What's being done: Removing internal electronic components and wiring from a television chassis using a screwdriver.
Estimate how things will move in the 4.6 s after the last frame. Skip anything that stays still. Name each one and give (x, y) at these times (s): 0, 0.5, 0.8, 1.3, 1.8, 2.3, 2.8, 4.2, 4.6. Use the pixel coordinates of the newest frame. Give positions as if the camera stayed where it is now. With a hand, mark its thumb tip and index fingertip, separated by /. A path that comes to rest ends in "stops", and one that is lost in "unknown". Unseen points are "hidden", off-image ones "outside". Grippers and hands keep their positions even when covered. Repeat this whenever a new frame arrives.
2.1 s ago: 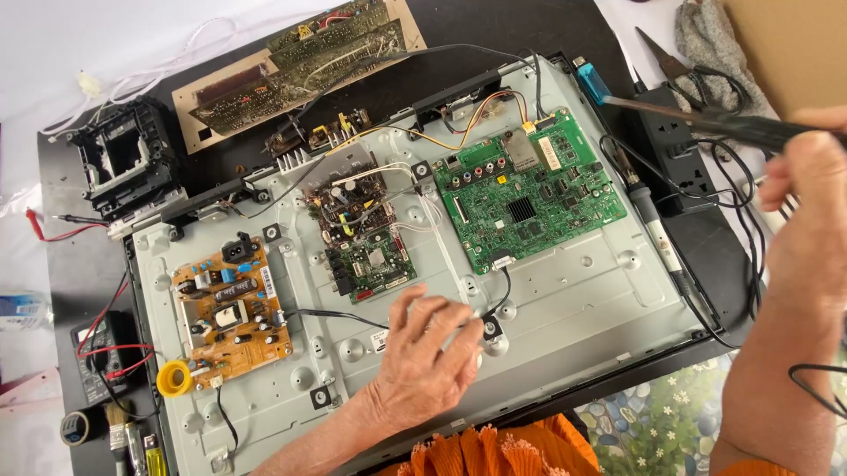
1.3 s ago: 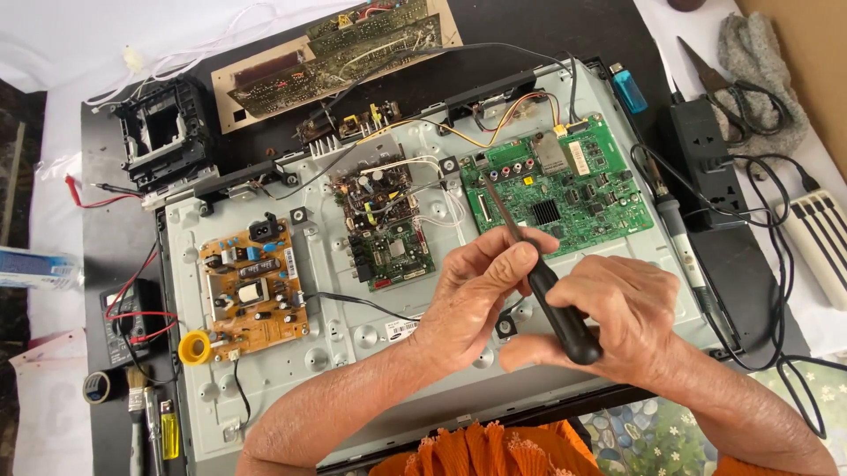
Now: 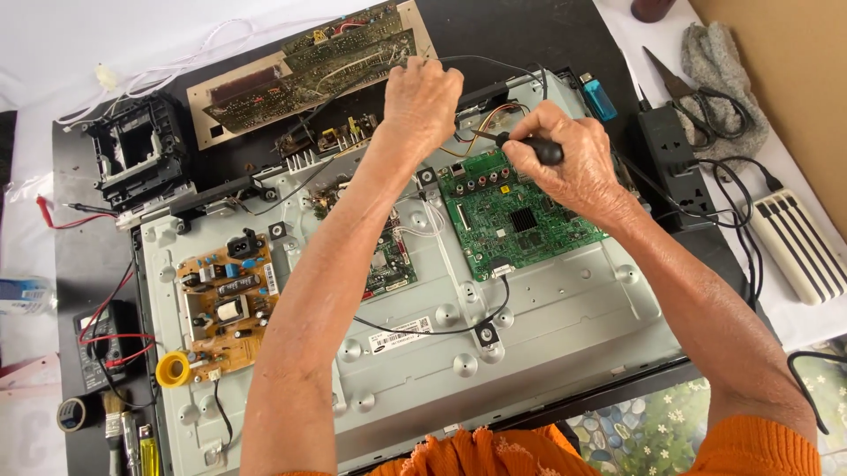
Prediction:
black-handled screwdriver: (510, 141) (514, 146) (519, 138) (552, 104) (562, 114) (580, 114) (573, 119) (585, 129) (580, 144)
multicoloured speaker wires with connector: (487, 116) (487, 116) (487, 116) (487, 116) (487, 116) (487, 116) (522, 117) (527, 135) (528, 136)
left hand: (438, 109)/(442, 96) (433, 122)/(442, 109) (436, 115)/(449, 97) (437, 119)/(445, 111) (439, 117)/(446, 110) (439, 118)/(445, 112) (493, 122)/(517, 102) (524, 137)/(515, 128) (522, 131)/(516, 128)
right hand: (511, 144)/(518, 144) (513, 148)/(523, 145) (515, 135)/(525, 137) (550, 92)/(563, 98) (563, 105)/(573, 108) (582, 115)/(587, 116) (580, 112)/(582, 120) (585, 126)/(590, 128) (582, 142)/(585, 143)

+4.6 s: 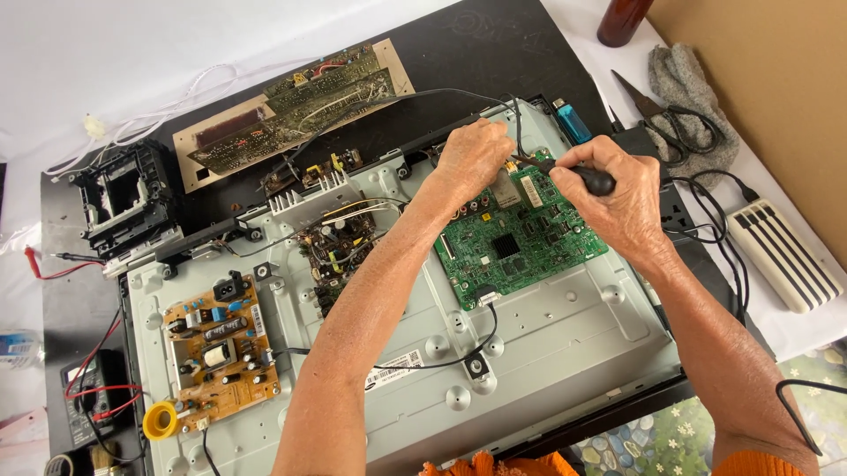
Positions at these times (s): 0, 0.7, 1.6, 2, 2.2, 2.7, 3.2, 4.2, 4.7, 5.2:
black-handled screwdriver: (556, 169) (558, 173) (532, 163) (524, 171) (524, 172) (522, 171) (524, 170) (532, 171) (542, 155) (484, 173)
multicoloured speaker wires with connector: (508, 161) (510, 161) (478, 168) (464, 182) (468, 170) (468, 170) (468, 170) (484, 145) (473, 149) (468, 153)
left hand: (503, 156)/(497, 154) (496, 148)/(496, 157) (471, 170)/(488, 165) (469, 153)/(481, 153) (472, 139)/(465, 124) (457, 139)/(454, 118) (450, 149)/(458, 145) (454, 145)/(461, 143) (446, 141)/(456, 135) (435, 150)/(454, 135)
right hand: (557, 168)/(561, 168) (557, 173)/(563, 173) (535, 166)/(537, 162) (522, 184)/(529, 174) (523, 178)/(529, 172) (521, 184)/(530, 174) (522, 185)/(530, 173) (528, 189)/(533, 179) (546, 166)/(550, 160) (485, 188)/(489, 179)

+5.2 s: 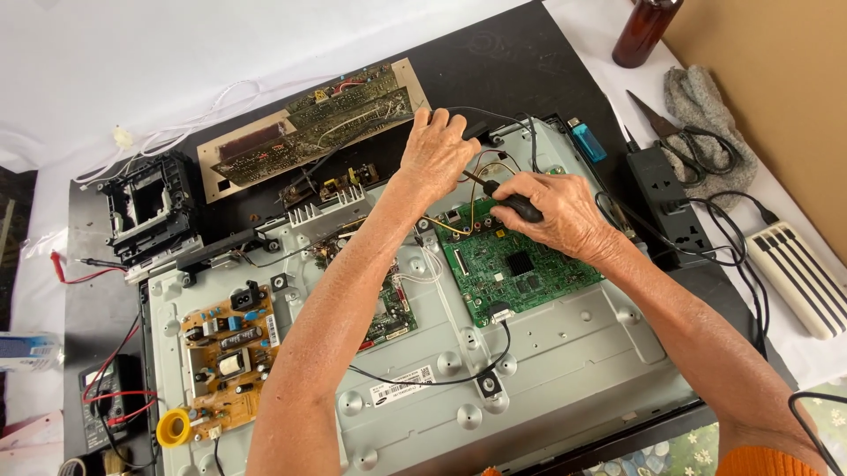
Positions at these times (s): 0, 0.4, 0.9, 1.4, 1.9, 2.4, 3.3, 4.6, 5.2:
black-handled screwdriver: (496, 190) (495, 192) (510, 192) (518, 201) (475, 205) (467, 208) (456, 245) (441, 246) (449, 247)
black rectangular TV speaker: (482, 140) (482, 140) (482, 140) (482, 140) (482, 140) (482, 140) (482, 140) (447, 151) (490, 114)
multicoloured speaker wires with connector: (480, 168) (480, 168) (480, 168) (480, 168) (480, 168) (480, 168) (481, 168) (472, 212) (480, 170)
left hand: (448, 166)/(467, 151) (451, 161)/(467, 153) (446, 179)/(473, 156) (443, 175)/(461, 154) (424, 157)/(424, 151) (431, 204)/(436, 205) (444, 256)/(451, 223) (447, 271)/(453, 258) (455, 257)/(461, 254)
right hand: (497, 205)/(501, 196) (494, 208)/(499, 197) (508, 201)/(512, 197) (518, 205)/(525, 206) (480, 222)/(479, 201) (468, 228)/(468, 207) (508, 171)/(507, 178) (445, 167)/(476, 169) (498, 125)/(520, 138)

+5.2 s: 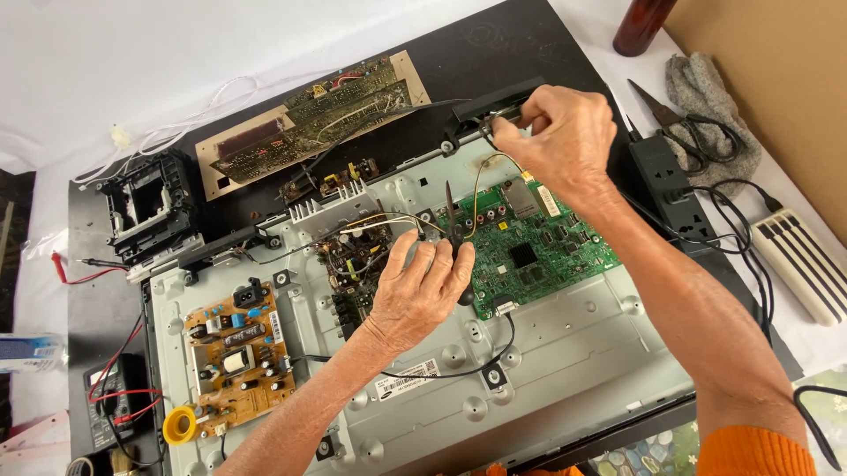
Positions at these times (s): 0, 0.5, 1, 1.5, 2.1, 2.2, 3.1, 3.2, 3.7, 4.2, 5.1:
black-handled screwdriver: (455, 241) (458, 237) (497, 277) (503, 281) (499, 284) (499, 284) (499, 284) (499, 284) (499, 284) (498, 284) (592, 213)
black rectangular TV speaker: (498, 104) (546, 87) (472, 135) (439, 167) (453, 147) (461, 141) (488, 137) (487, 136) (464, 137) (461, 126) (461, 131)
multicoloured speaker wires with connector: (483, 164) (485, 161) (478, 181) (473, 211) (472, 186) (473, 182) (487, 184) (487, 183) (493, 154) stops
left hand: (461, 252)/(467, 248) (463, 246)/(470, 244) (507, 311)/(508, 298) (501, 313)/(510, 302) (468, 262)/(479, 244) (468, 245)/(479, 226) (487, 147)/(482, 155) (486, 146)/(482, 154) (471, 146)/(465, 155) (465, 134)/(456, 143) (461, 140)/(449, 148)
right hand: (502, 118)/(525, 130) (552, 103)/(576, 113) (483, 143)/(511, 148) (448, 174)/(472, 169) (465, 154)/(479, 156) (469, 152)/(486, 152) (487, 155)/(501, 156) (487, 158)/(500, 155) (511, 290)/(497, 290) (507, 318)/(475, 317) (597, 208)/(613, 213)

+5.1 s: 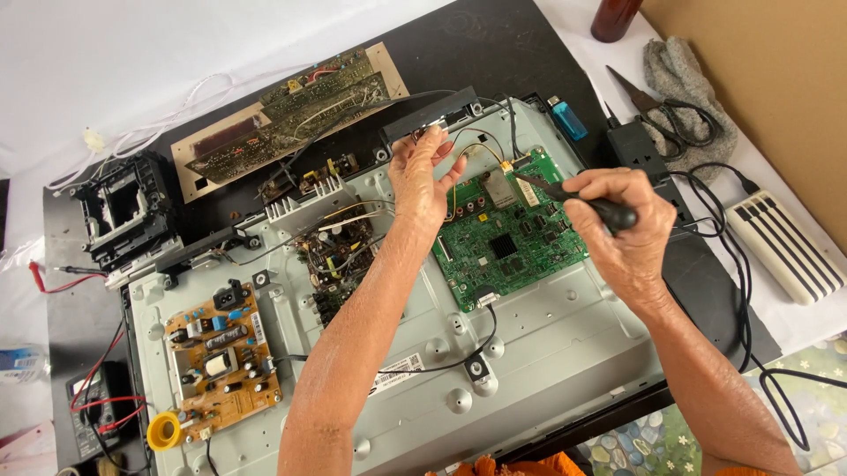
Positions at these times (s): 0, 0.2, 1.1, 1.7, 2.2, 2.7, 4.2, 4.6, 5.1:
black-handled screwdriver: (566, 197) (560, 204) (556, 293) (713, 298) outside (795, 177) (760, 168) stops
left hand: (438, 129)/(427, 137) (447, 127)/(435, 135) (443, 132)/(434, 141) (441, 138)/(430, 152) (440, 138)/(429, 150) (439, 136)/(432, 149) (435, 140)/(422, 154) stops
right hand: (572, 192)/(587, 197) (555, 204)/(565, 203) (573, 314)/(571, 317) (712, 311)/(724, 303) outside (819, 198)/(817, 177) (487, 155)/(503, 155) (488, 151)/(505, 159) (487, 150)/(505, 150)

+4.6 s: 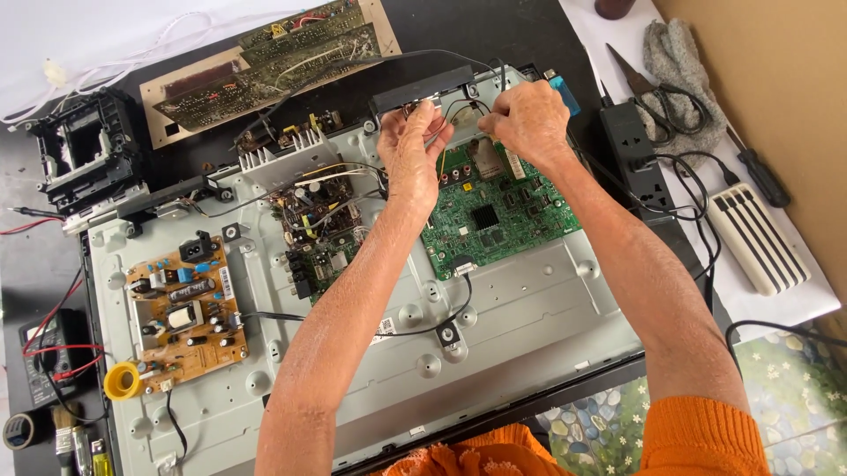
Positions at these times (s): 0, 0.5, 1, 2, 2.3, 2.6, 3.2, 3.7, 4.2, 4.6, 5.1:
right hand: (480, 123)/(497, 132) (479, 122)/(498, 124) (483, 125)/(492, 132) (482, 127)/(497, 132) (486, 127)/(491, 128) (489, 131)/(492, 138) (491, 141)/(497, 135) (498, 144)/(501, 136) (486, 131)/(494, 138) stops

